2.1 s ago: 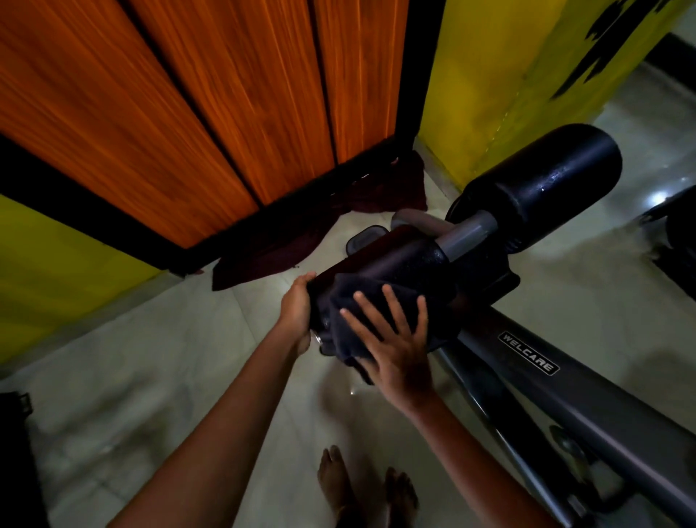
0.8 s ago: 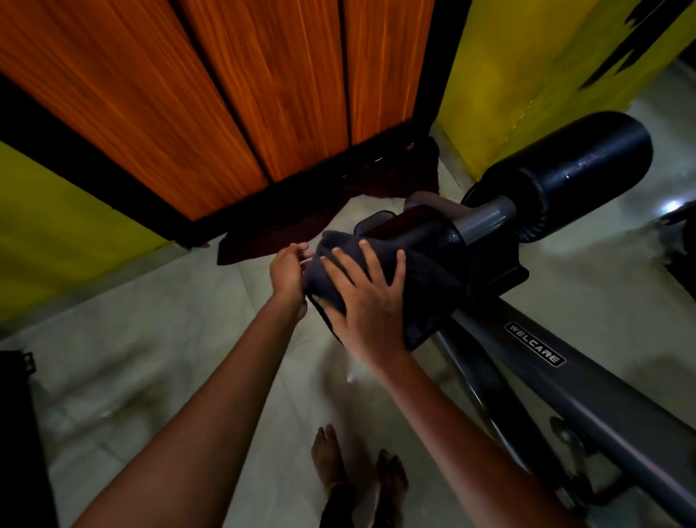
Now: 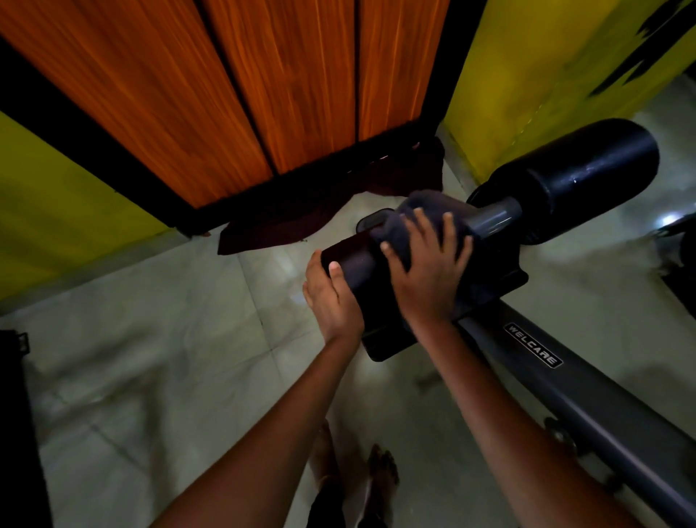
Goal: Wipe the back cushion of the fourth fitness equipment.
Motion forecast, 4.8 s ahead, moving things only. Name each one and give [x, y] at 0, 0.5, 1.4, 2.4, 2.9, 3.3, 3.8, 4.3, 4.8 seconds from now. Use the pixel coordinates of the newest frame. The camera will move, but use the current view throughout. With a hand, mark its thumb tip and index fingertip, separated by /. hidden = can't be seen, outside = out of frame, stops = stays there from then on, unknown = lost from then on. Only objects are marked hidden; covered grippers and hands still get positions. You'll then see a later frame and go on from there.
dark grey cleaning cloth: [430, 234] [392, 269] [404, 260] [439, 242] [436, 228] [371, 282] [424, 246] [423, 241] [440, 237]
black padded roller: [381, 261] [396, 244] [393, 253] [385, 255] [383, 258] [399, 244] [383, 258] [380, 259] [392, 249]
left hand: [331, 264]/[321, 250] [295, 241]/[320, 247] [335, 273]/[327, 252] [321, 253]/[322, 248] [338, 276]/[332, 254] [301, 255]/[318, 258] [331, 262]/[321, 248] [305, 249]/[324, 253] [318, 235]/[328, 242]
right hand: [374, 248]/[391, 226] [329, 275]/[344, 246] [355, 260]/[367, 232] [402, 230]/[417, 205] [410, 217]/[431, 196] [337, 307]/[334, 264] [400, 239]/[415, 212] [384, 230]/[403, 208] [411, 234]/[426, 204]

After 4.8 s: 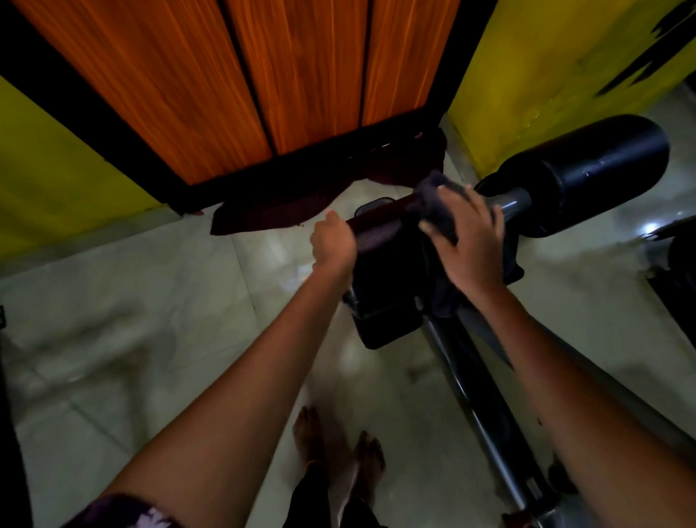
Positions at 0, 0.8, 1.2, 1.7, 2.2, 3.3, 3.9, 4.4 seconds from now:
dark grey cleaning cloth: [451, 223] [441, 213] [379, 268] [434, 233] [416, 234] [567, 206] [597, 176] [605, 169]
black padded roller: [400, 234] [393, 239] [411, 229] [391, 246] [386, 246] [387, 245] [409, 215] [409, 215]
black padded roller: [583, 174] [583, 174] [583, 174] [583, 174] [583, 174] [583, 174] [604, 159] [610, 155]
left hand: [324, 215]/[333, 224] [353, 261]/[336, 237] [305, 224]/[321, 230] [337, 247]/[323, 232] [355, 279]/[333, 249] [473, 214]/[464, 204] [539, 152]/[522, 144] [546, 147]/[530, 147]
right hand: [422, 218]/[438, 189] [411, 201]/[431, 182] [348, 285]/[353, 243] [398, 232]/[412, 203] [392, 228]/[401, 198] [555, 205]/[579, 192] [583, 169]/[603, 148] [586, 155]/[599, 136]

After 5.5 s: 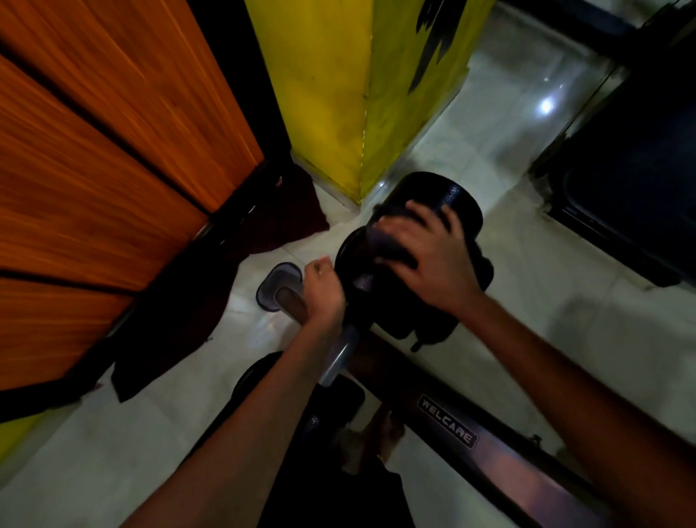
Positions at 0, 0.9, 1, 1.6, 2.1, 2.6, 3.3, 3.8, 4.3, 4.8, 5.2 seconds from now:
dark grey cleaning cloth: [413, 261] [425, 246] [438, 223] [448, 214] [451, 206] [447, 212] [424, 243] [394, 284] [437, 223] [412, 262] [398, 282]
left hand: [323, 257]/[327, 263] [355, 266]/[349, 256] [340, 264]/[346, 255] [336, 249]/[343, 262] [356, 255]/[345, 249] [339, 246]/[345, 259] [379, 266]/[350, 252] [322, 242]/[338, 250] [357, 251]/[347, 246] [332, 256]/[346, 249] [324, 261]/[338, 249]
right hand: [379, 258]/[377, 224] [385, 234]/[390, 202] [389, 204]/[402, 177] [405, 194]/[416, 169] [409, 198]/[425, 172] [408, 189]/[422, 165] [386, 224]/[391, 198] [361, 289]/[359, 251] [409, 205]/[423, 177] [376, 255]/[385, 223] [355, 291]/[354, 255]

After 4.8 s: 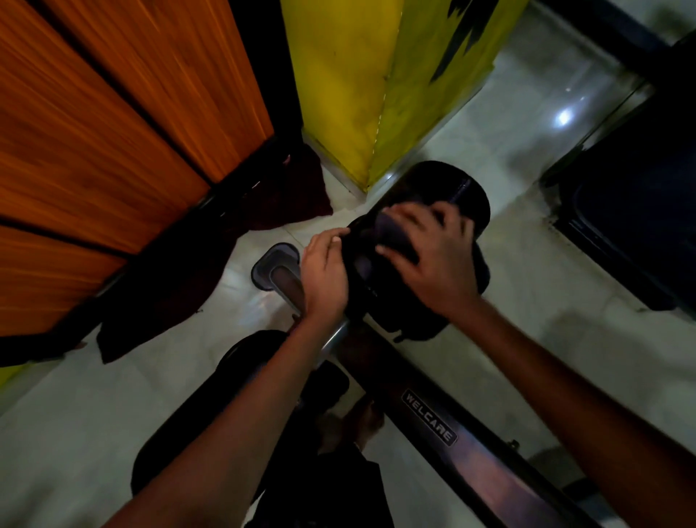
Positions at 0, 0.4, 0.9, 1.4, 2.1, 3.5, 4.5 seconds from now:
dark grey cleaning cloth: [415, 253] [399, 272] [453, 218] [404, 263] [395, 278] [430, 244] [464, 204]
left hand: [334, 238]/[349, 232] [325, 242]/[341, 231] [351, 232]/[352, 239] [336, 244]/[351, 235] [318, 221]/[335, 229] [340, 225]/[349, 238] [396, 269]/[374, 238]
right hand: [380, 241]/[392, 210] [354, 276]/[357, 239] [407, 204]/[417, 176] [370, 261]/[378, 225] [376, 285]/[369, 243] [377, 232]/[391, 202] [436, 183]/[456, 166]

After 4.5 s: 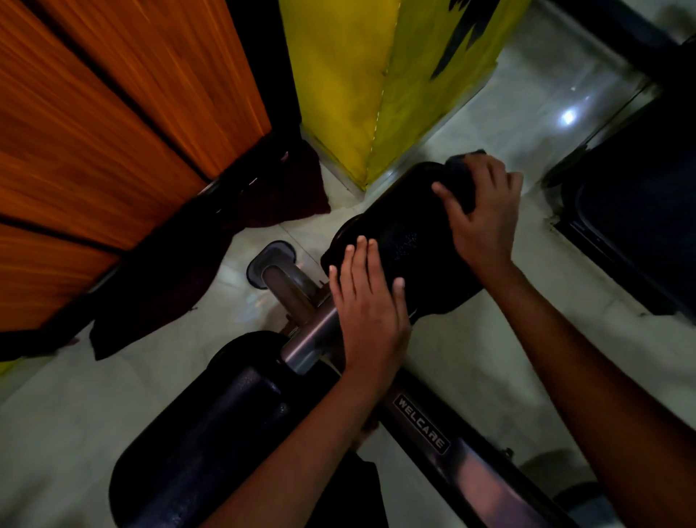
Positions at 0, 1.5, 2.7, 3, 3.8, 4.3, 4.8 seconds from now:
dark grey cleaning cloth: [462, 207] [474, 198] [443, 289] [440, 364] hidden hidden hidden
black padded roller: [405, 231] [409, 234] [418, 235] [416, 239] [405, 249] stops
left hand: [390, 274]/[368, 241] [372, 263]/[365, 250] [415, 251]/[397, 210] [387, 276]/[386, 231] outside unknown
right hand: [433, 185]/[455, 168] [459, 184]/[491, 180] [440, 279]/[429, 286] [449, 320]/[446, 319] unknown

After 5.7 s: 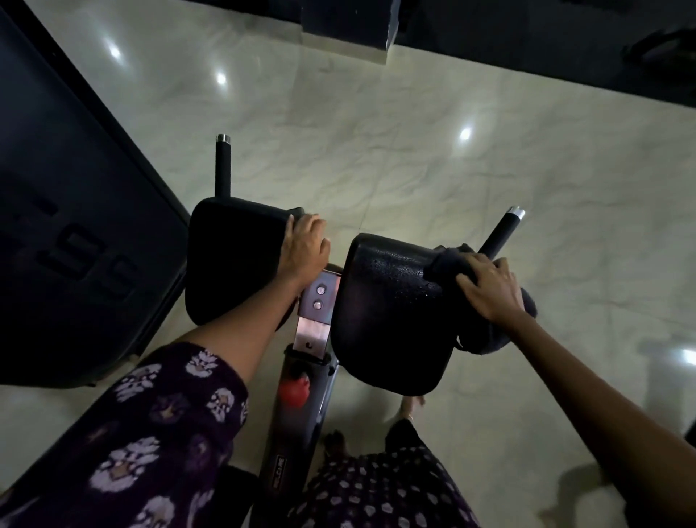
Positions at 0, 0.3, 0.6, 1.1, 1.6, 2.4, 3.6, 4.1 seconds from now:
dark grey cleaning cloth: [476, 299] [447, 278] [445, 267] [434, 276] [438, 289] [420, 310] [411, 362] [400, 370]
right hand: [459, 272]/[456, 255] [434, 264]/[432, 250] [419, 238]/[424, 237] [384, 264]/[395, 244] [398, 294]/[397, 262] [377, 321]/[368, 288] [384, 373]/[356, 353] [367, 370]/[345, 351]

